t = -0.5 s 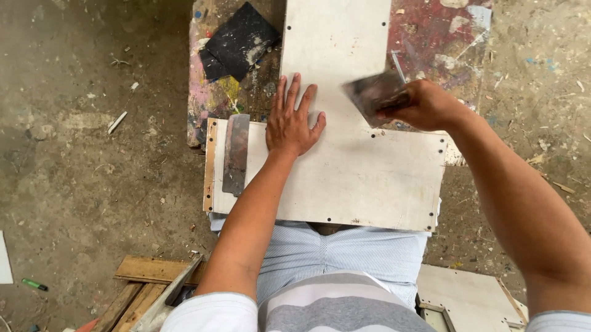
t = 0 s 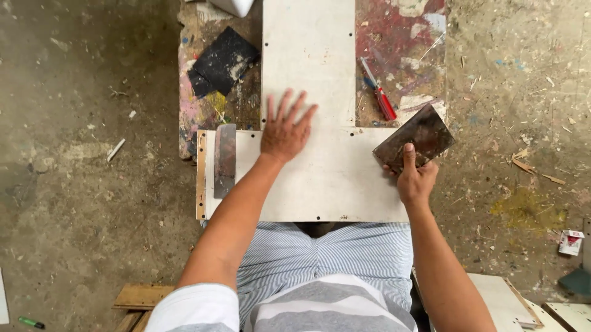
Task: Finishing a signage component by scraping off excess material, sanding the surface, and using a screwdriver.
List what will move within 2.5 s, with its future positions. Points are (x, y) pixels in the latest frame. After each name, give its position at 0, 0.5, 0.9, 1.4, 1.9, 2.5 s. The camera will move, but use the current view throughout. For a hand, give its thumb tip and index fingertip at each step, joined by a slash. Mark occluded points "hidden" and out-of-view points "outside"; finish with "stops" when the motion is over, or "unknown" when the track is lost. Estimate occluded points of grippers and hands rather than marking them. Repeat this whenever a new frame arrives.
wide rectangular metal scraper: (413, 141) (413, 139) (423, 138) (317, 137) (318, 127) (319, 123)
left hand: (310, 123)/(318, 105) (336, 121)/(333, 96) (335, 121)/(333, 100) (327, 139)/(320, 145) (325, 122)/(318, 127) (322, 120)/(315, 123)
right hand: (409, 146)/(392, 164) (415, 145)/(392, 163) (409, 142)/(388, 154) (333, 163)/(332, 134) (336, 151)/(341, 127) (336, 149)/(341, 127)

